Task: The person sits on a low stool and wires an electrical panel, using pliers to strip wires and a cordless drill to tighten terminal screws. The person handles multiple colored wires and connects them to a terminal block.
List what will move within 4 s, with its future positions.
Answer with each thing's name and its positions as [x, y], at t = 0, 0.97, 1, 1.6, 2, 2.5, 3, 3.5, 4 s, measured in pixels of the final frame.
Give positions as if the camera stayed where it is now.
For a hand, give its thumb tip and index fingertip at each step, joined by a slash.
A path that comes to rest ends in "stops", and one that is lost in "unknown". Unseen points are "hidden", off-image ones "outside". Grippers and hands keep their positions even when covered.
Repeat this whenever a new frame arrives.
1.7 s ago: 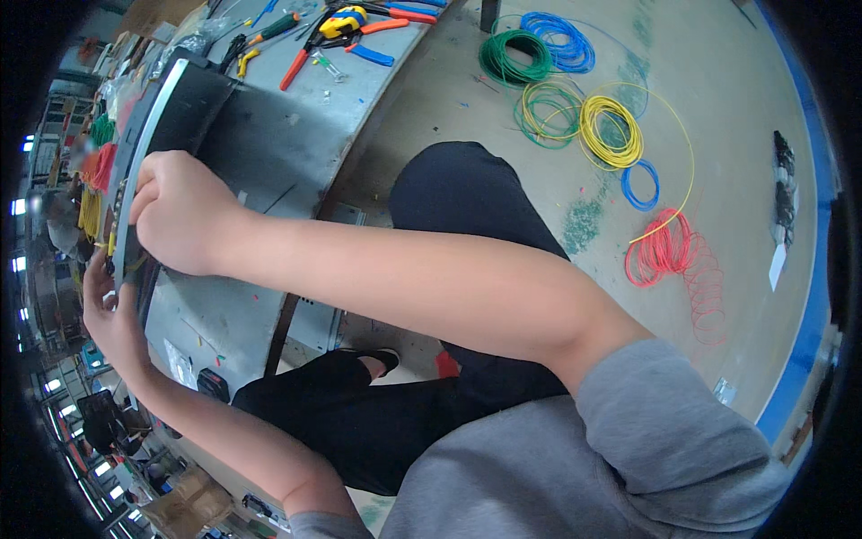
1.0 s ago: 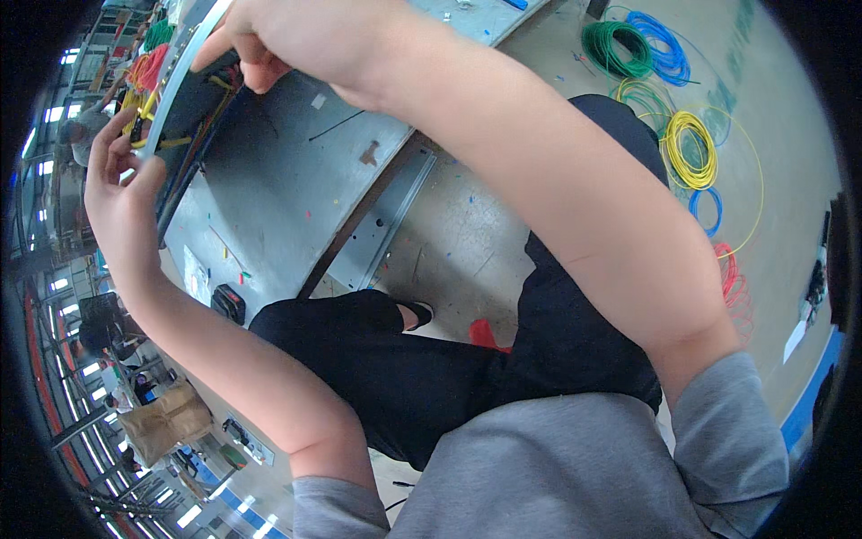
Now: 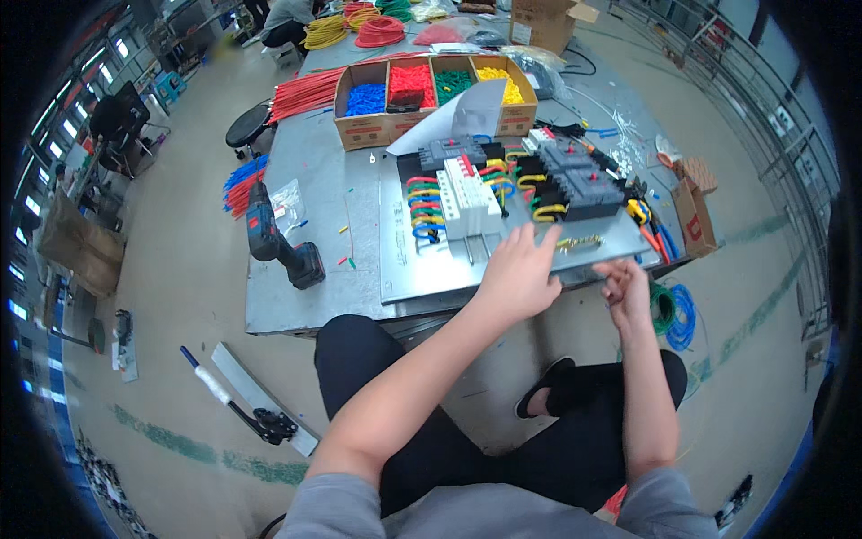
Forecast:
metal panel with circuit breakers: [505, 209] [500, 226] stops
small metal ring terminal: hidden hidden hidden hidden [572, 307] [555, 321] [565, 316] [555, 323] hidden
left hand: [550, 272]/[551, 241] [366, 158]/[365, 152] [368, 158]/[367, 154] [436, 162]/[438, 167] [561, 314]/[563, 313] [548, 335]/[554, 307] [549, 329]/[554, 315] [550, 304]/[546, 312] [516, 256]/[509, 266]
right hand: [623, 259]/[613, 261] [578, 309]/[561, 307] [578, 311]/[562, 308] [558, 307]/[546, 303] [557, 308]/[546, 312] [574, 325]/[563, 319] [566, 330]/[574, 315] [577, 313]/[562, 308] [560, 293]/[559, 284]

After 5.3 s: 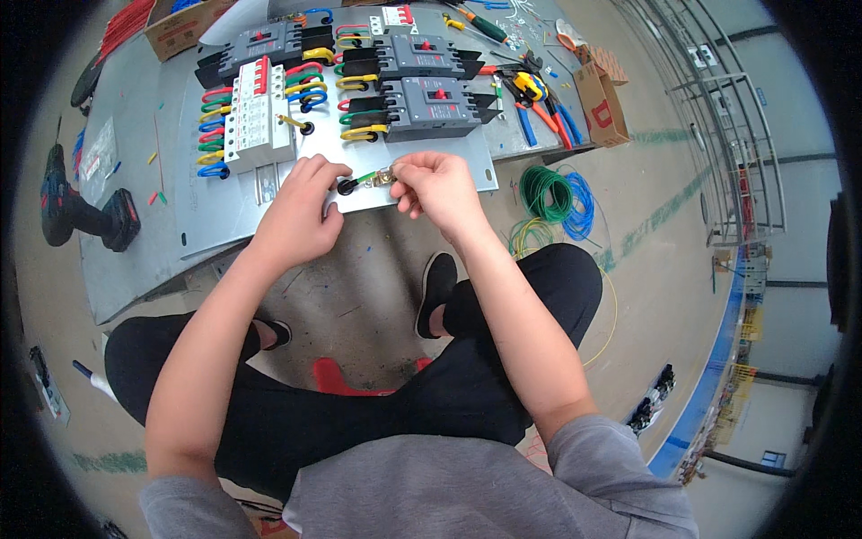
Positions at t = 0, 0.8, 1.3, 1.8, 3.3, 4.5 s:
small metal ring terminal: [387, 175] [382, 175] [374, 176] [368, 182] stops
left hand: [329, 204]/[346, 178] [342, 188]/[341, 178] [360, 195]/[363, 176] [332, 198]/[329, 189] [360, 183]/[352, 179] [337, 196]/[333, 190]
right hand: [397, 167]/[392, 170] [383, 155]/[389, 179] [378, 166]/[381, 180] [371, 171]/[373, 178] [381, 188]/[378, 182] [373, 187]/[369, 179]

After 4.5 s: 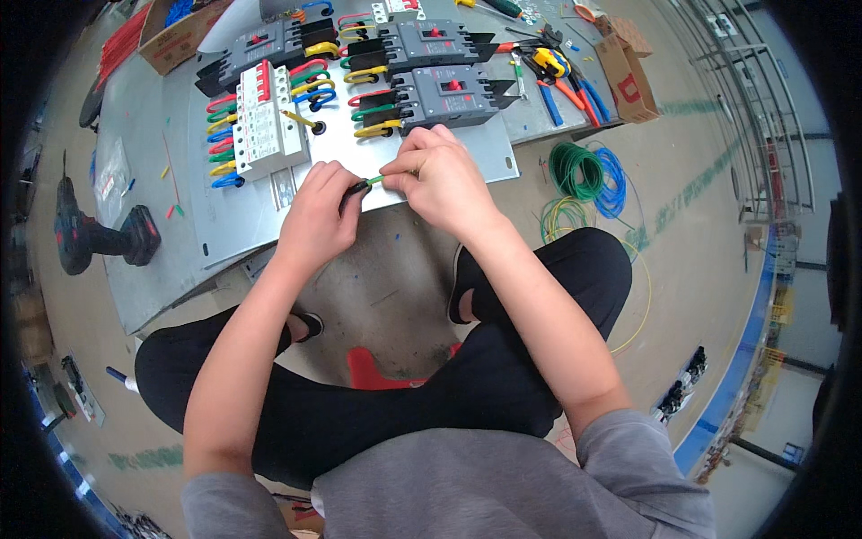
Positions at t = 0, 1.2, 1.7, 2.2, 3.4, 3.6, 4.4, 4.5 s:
small metal ring terminal: [381, 178] hidden [368, 166] [371, 168] [401, 175] [384, 178] hidden hidden
green-yellow ground wire: [370, 182] [383, 173] [383, 170] [362, 173] [392, 177] [375, 179] [393, 179] [396, 181]
left hand: [356, 194]/[352, 189] [375, 177]/[364, 178] [374, 173]/[369, 170] [376, 178]/[372, 161] [384, 183]/[381, 186] [374, 181]/[373, 185] [384, 179]/[378, 185] [386, 178]/[379, 185]
right hand: [392, 183]/[388, 175] [382, 186]/[379, 184] [372, 187]/[372, 180] [395, 184]/[397, 143] [509, 40]/[511, 73] [486, 48]/[494, 66] [490, 41]/[494, 58] [504, 31]/[504, 47]

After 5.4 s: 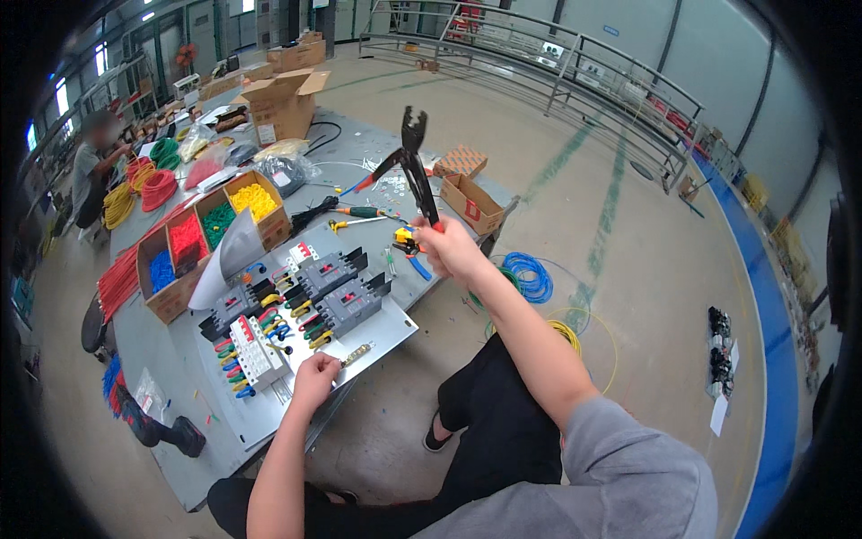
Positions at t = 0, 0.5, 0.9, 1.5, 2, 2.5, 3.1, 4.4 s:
black crimping tool with red handles: [408, 156] [429, 303] [398, 358] [416, 364] [408, 385] [398, 405] [391, 409] [400, 419]
small metal ring terminal: hidden [341, 361] [341, 361] [341, 361] [352, 357] [348, 357] [353, 410] [359, 417]
left hand: [338, 363]/[338, 367] [276, 342]/[298, 345] [362, 411]/[356, 426] [410, 450]/[401, 448] [350, 356]/[345, 360] [344, 355]/[344, 353] [348, 412]/[349, 406] [358, 418]/[359, 414]
right hand: [414, 234]/[415, 230] [457, 388]/[428, 381] [450, 423]/[419, 412] [468, 424]/[402, 378] [445, 434]/[405, 405] [434, 446]/[411, 388] [431, 446]/[402, 391] [429, 459]/[406, 406]

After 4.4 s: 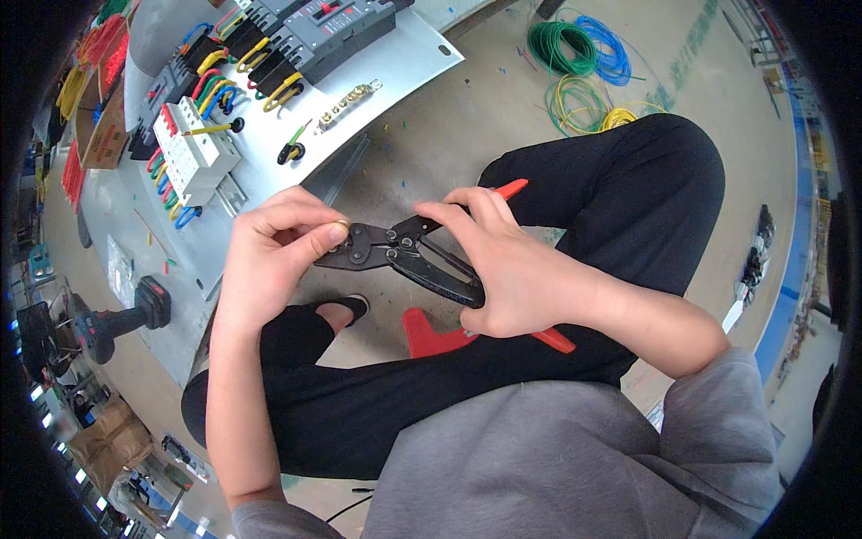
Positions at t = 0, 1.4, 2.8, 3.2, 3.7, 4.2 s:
black crimping tool with red handles: [418, 249] [428, 257] [418, 249] [391, 151] [372, 160] [368, 157]
small metal ring terminal: [346, 229] [360, 241] [345, 174] [343, 109] [331, 126] [327, 124]
left hand: [342, 233]/[344, 225] [352, 251]/[353, 243] [314, 214]/[311, 171] [316, 143]/[307, 118] [314, 140]/[316, 133] [315, 138]/[316, 134]
right hand: [463, 308]/[432, 206] [478, 306]/[428, 218] [522, 326]/[387, 273] [439, 212]/[381, 169] [414, 209]/[369, 175] [405, 210]/[363, 169]

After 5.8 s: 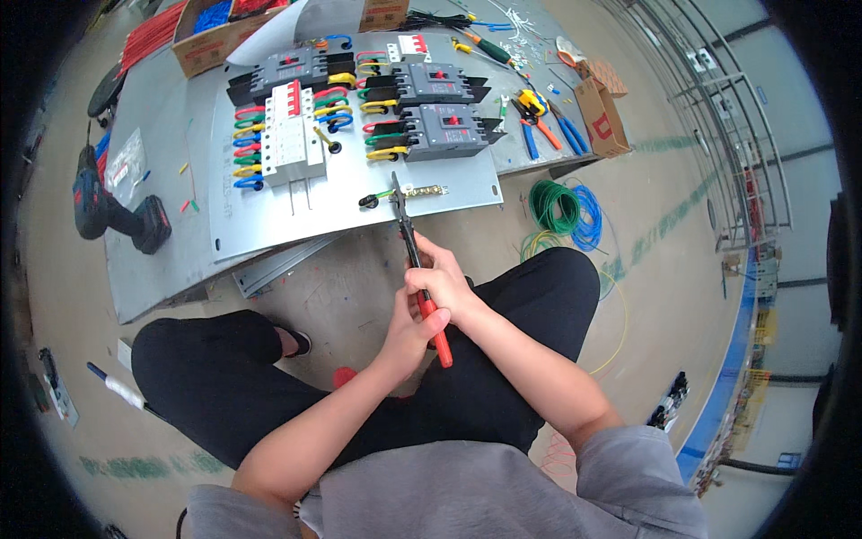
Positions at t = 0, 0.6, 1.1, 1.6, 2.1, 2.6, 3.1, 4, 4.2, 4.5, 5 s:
black crimping tool with red handles: [408, 236] [410, 234] [422, 232] [423, 225] [424, 228] [424, 223] [431, 228] [433, 225] [432, 227] [435, 229] [446, 259]
left hand: [445, 309]/[421, 273] [458, 321]/[437, 303] [464, 319]/[435, 305] [468, 305]/[435, 290] [456, 304]/[430, 300] [464, 307]/[432, 299] [484, 304]/[438, 291] [469, 289]/[439, 290] [465, 283]/[434, 292] [471, 285]/[436, 291] [439, 315]/[430, 314]
right hand: [407, 280]/[395, 238] [408, 273]/[397, 252] [397, 251]/[412, 276] [398, 246]/[412, 274] [403, 247]/[412, 278] [408, 242]/[416, 264] [418, 251]/[416, 259] [429, 239]/[420, 236] [430, 250]/[422, 237] [432, 257]/[422, 239] [498, 292]/[507, 303]

